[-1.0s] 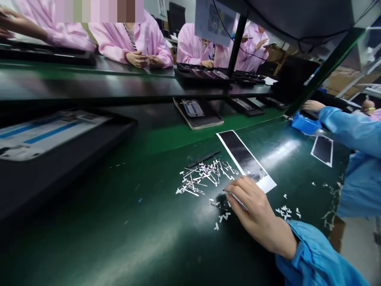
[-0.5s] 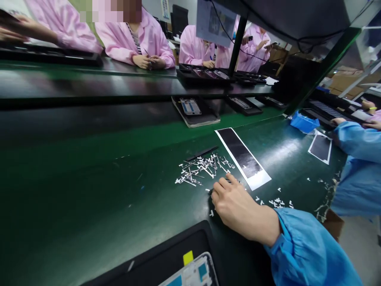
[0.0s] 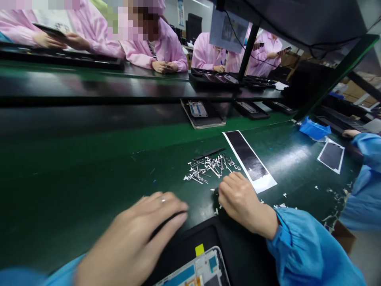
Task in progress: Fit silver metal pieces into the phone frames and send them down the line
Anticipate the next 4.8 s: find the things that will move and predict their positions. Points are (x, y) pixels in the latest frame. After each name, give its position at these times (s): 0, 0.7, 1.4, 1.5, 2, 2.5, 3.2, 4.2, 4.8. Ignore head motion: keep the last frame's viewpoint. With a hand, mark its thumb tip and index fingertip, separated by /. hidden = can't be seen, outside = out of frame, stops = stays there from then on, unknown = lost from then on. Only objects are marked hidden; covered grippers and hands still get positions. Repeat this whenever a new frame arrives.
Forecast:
thin silver metal strip: hidden (228, 186) (230, 185) (230, 186) (225, 196) (197, 276) outside outside outside
left hand: (175, 217)/(183, 210) (229, 185)/(232, 192) (227, 187)/(230, 185) (225, 189)/(229, 188) (226, 192)/(227, 200) (197, 239)/(197, 260) (191, 255)/(198, 270) (188, 254)/(197, 268) (190, 255)/(196, 272)
right hand: (221, 191)/(220, 199) (230, 181)/(227, 187) (233, 179)/(233, 186) (233, 179)/(233, 187) (232, 189)/(231, 200) (256, 200)/(256, 207) (247, 284)/(232, 273) outside outside

